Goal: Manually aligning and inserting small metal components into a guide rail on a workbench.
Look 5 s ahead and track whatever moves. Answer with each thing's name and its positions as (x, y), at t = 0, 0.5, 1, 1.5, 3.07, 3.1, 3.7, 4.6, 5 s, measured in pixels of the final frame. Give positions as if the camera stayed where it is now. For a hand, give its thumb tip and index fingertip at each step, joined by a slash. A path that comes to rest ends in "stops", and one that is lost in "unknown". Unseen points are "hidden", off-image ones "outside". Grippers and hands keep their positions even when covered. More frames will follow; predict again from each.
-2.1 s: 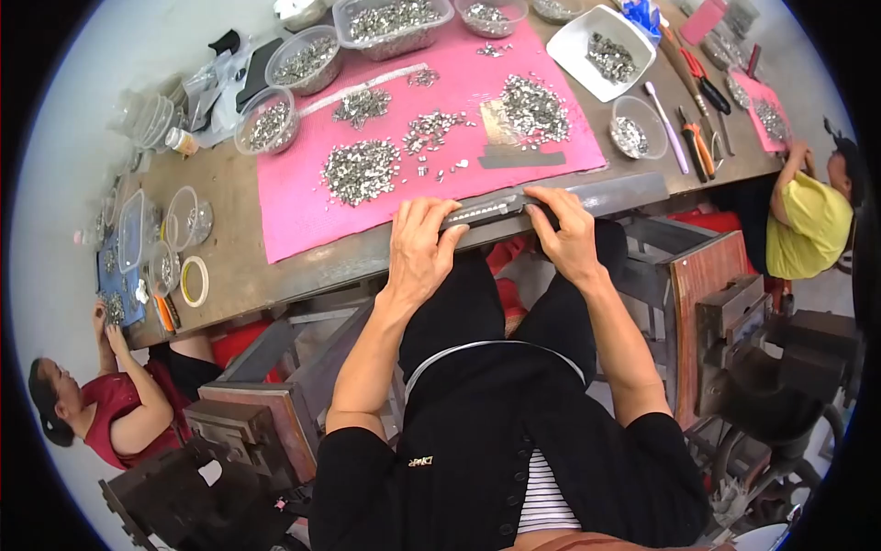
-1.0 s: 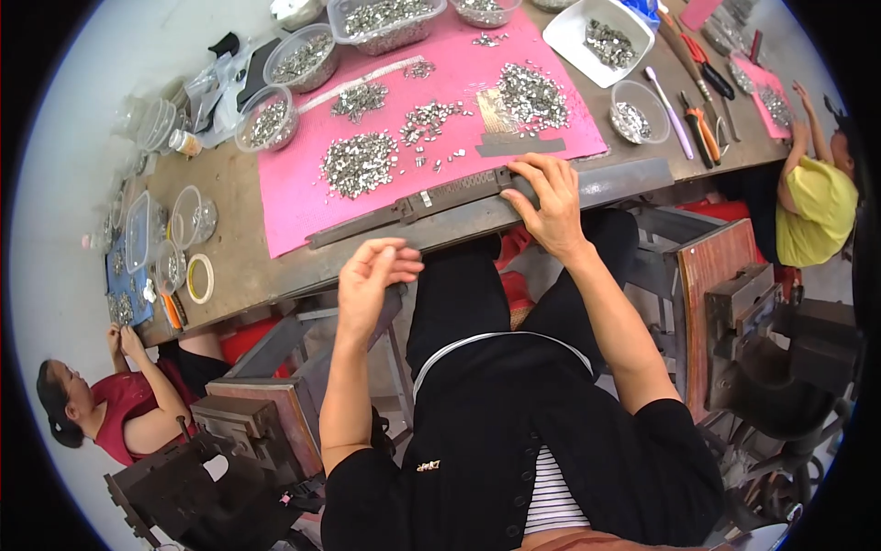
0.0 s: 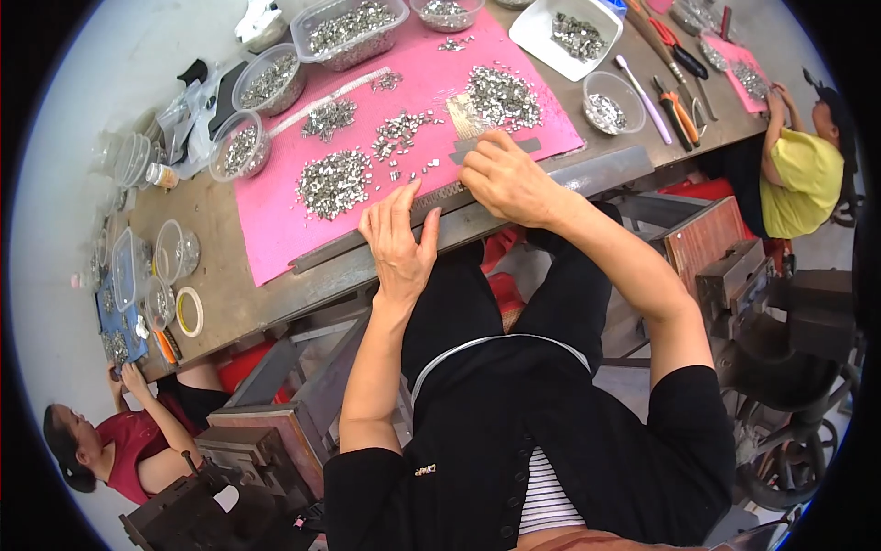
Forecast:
left hand: (433, 212)/(414, 181) (459, 181)/(458, 173) (491, 138)/(490, 130) (452, 189)/(449, 185) (443, 198)/(439, 191) (442, 198)/(440, 191) (458, 189)/(441, 175) (378, 189)/(381, 185) (370, 196)/(365, 190)
right hand: (473, 185)/(466, 176) (526, 115)/(522, 109) (505, 139)/(511, 134) (514, 142)/(519, 140) (468, 192)/(469, 185) (467, 193)/(468, 185) (588, 98)/(584, 93) (584, 94)/(585, 91) (522, 141)/(520, 135)

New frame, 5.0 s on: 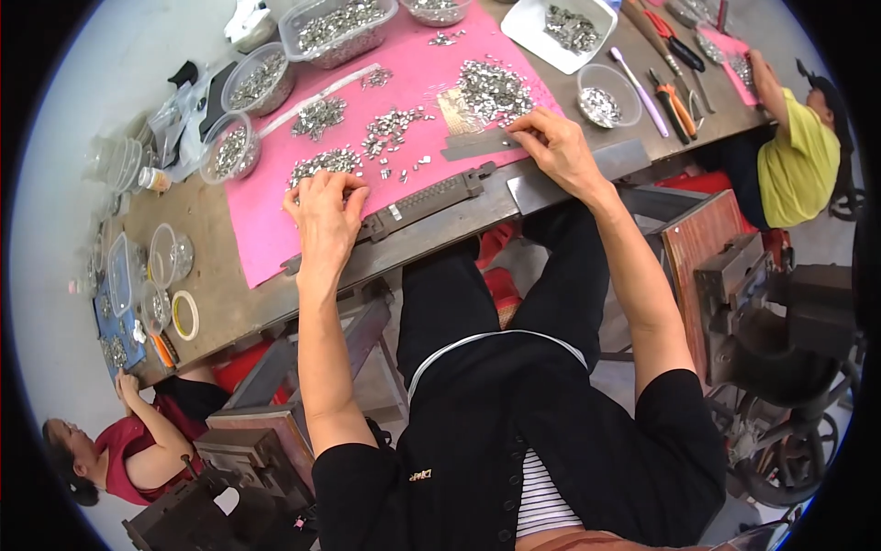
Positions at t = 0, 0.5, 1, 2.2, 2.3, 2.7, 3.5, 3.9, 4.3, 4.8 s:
left hand: (362, 193)/(357, 187) (389, 203)/(389, 199) (401, 214)/(395, 207) (386, 213)/(362, 186) (402, 210)/(380, 184) (352, 203)/(349, 197) (354, 205)/(347, 205) (362, 205)/(351, 204) (361, 199)/(353, 200) (354, 201)/(351, 200)
right hand: (516, 134)/(514, 128) (514, 139)/(513, 134) (508, 146)/(508, 139) (481, 189)/(469, 180) (483, 190)/(470, 179) (463, 178)/(454, 171) (388, 184)/(393, 174) (418, 205)/(424, 195) (399, 182)/(395, 178) (370, 167)/(370, 162)

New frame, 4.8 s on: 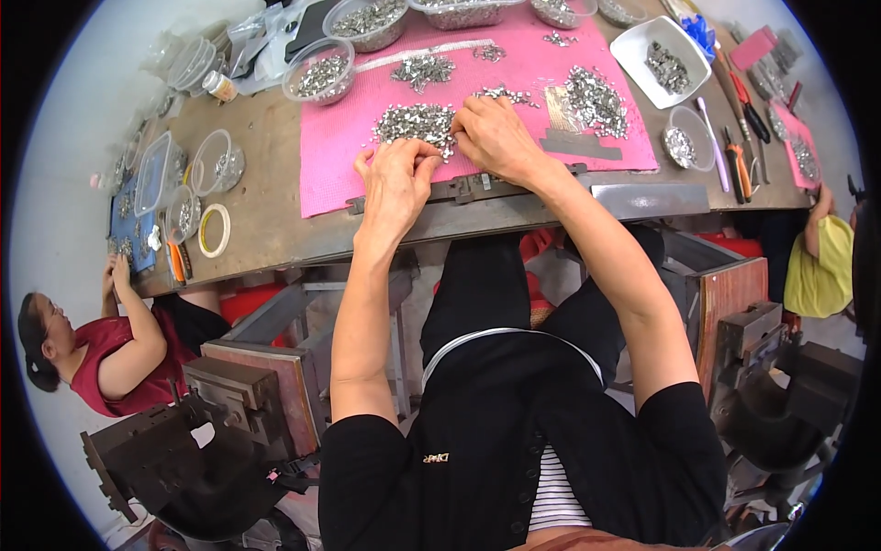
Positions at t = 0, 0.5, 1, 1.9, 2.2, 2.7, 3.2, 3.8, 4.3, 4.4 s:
left hand: (437, 161)/(434, 159) (445, 161)/(437, 157) (440, 161)/(438, 159) (469, 167)/(466, 165) (504, 179)/(502, 175) (460, 170)/(451, 142) (453, 162)/(451, 153) (447, 158)/(441, 154) stops
right hand: (460, 134)/(461, 129) (518, 179)/(518, 170) (502, 165)/(501, 159) (528, 141)/(531, 138) (543, 143)/(541, 136) (539, 147)/(536, 142) (525, 177)/(531, 170) (518, 178)/(518, 172) (467, 156)/(470, 150) (479, 148)/(482, 143)

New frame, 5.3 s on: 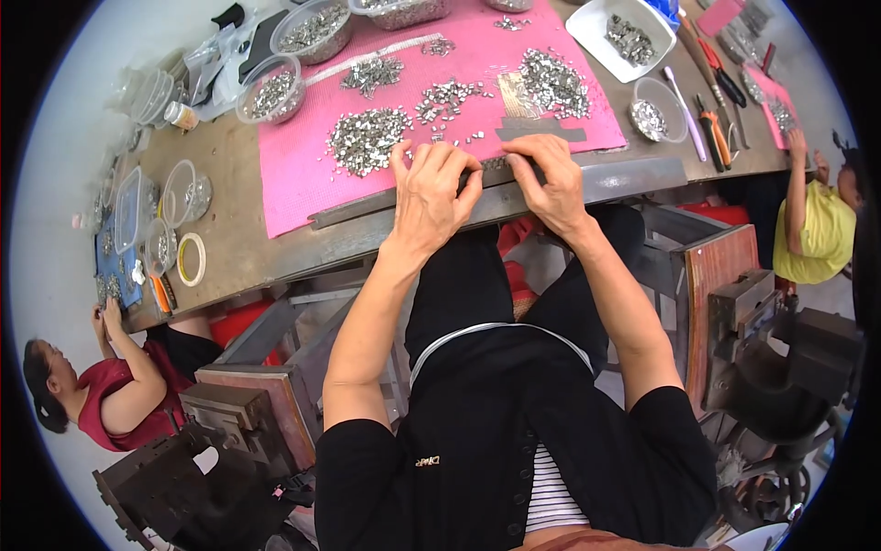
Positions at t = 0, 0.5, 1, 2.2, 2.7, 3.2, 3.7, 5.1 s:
left hand: (475, 175)/(471, 169) (472, 175)/(474, 170) (433, 197)/(416, 182) (456, 154)/(448, 145) (422, 139)/(419, 136) (430, 149)/(430, 141) (443, 146)/(440, 138) (438, 131)/(435, 125)
right hand: (509, 160)/(506, 151) (531, 158)/(532, 147) (521, 177)/(531, 150) (477, 131)/(470, 120) (484, 141)/(470, 123) (508, 125)/(501, 118) (490, 122)/(496, 117) (485, 115)/(490, 110)

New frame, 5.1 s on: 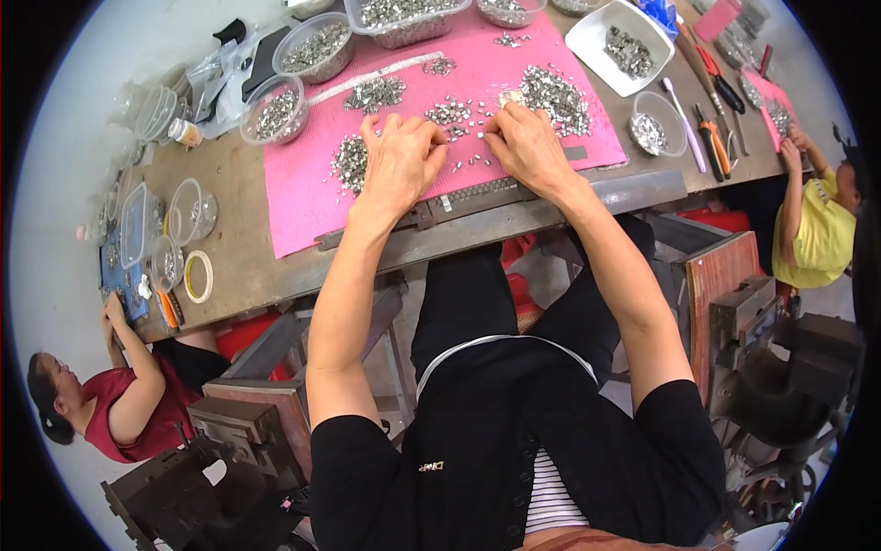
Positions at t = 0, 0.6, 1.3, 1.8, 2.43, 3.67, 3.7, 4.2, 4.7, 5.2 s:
left hand: (442, 152)/(438, 146) (452, 202)/(449, 190) (462, 195)/(451, 187) (454, 200)/(453, 191) (455, 200)/(450, 191) (458, 199)/(454, 188) (459, 199)/(454, 188) (456, 199)/(450, 187) (467, 198)/(465, 187) (444, 156)/(441, 148)
right hand: (487, 135)/(492, 130) (470, 198)/(474, 190) (496, 174)/(495, 166) (486, 155)/(485, 147) (476, 185)/(478, 181) (477, 189)/(479, 182) (476, 190)/(478, 184) (477, 162)/(475, 157) (485, 186)/(484, 180) (477, 134)/(485, 129)

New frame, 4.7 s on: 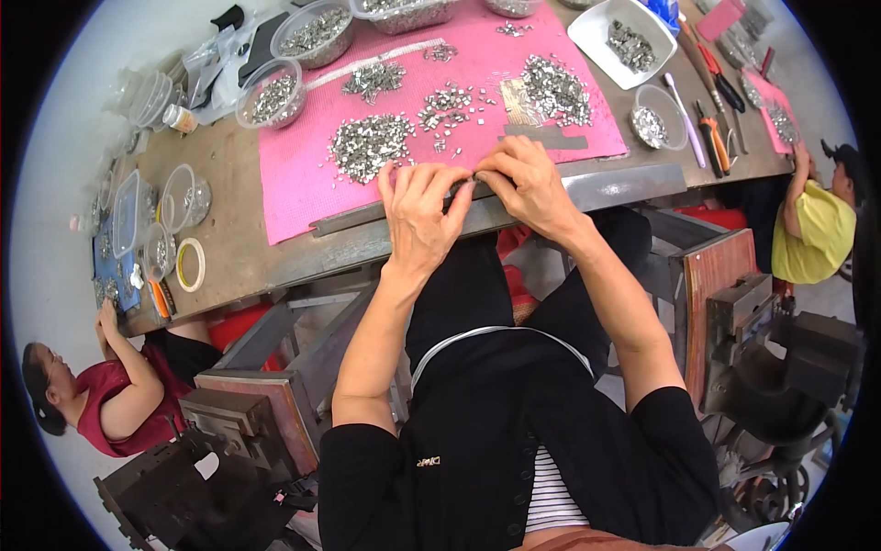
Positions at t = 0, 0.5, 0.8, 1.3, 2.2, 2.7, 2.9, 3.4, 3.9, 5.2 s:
left hand: (465, 186)/(463, 174) (442, 142)/(440, 135) (445, 136)/(440, 129) (461, 156)/(458, 148) (461, 110)/(459, 104) (475, 102)/(472, 93) (473, 103)/(471, 97) (471, 111)/(468, 101) (483, 175)/(479, 165) (329, 243)/(311, 217)
right hand: (484, 173)/(483, 167) (476, 122)/(484, 116) (479, 113)/(484, 109) (490, 135)/(492, 129) (514, 141)/(509, 130) (496, 100)/(498, 96) (488, 91)/(488, 88) (490, 99)/(491, 92) (515, 175)/(518, 164) (538, 153)/(538, 144)

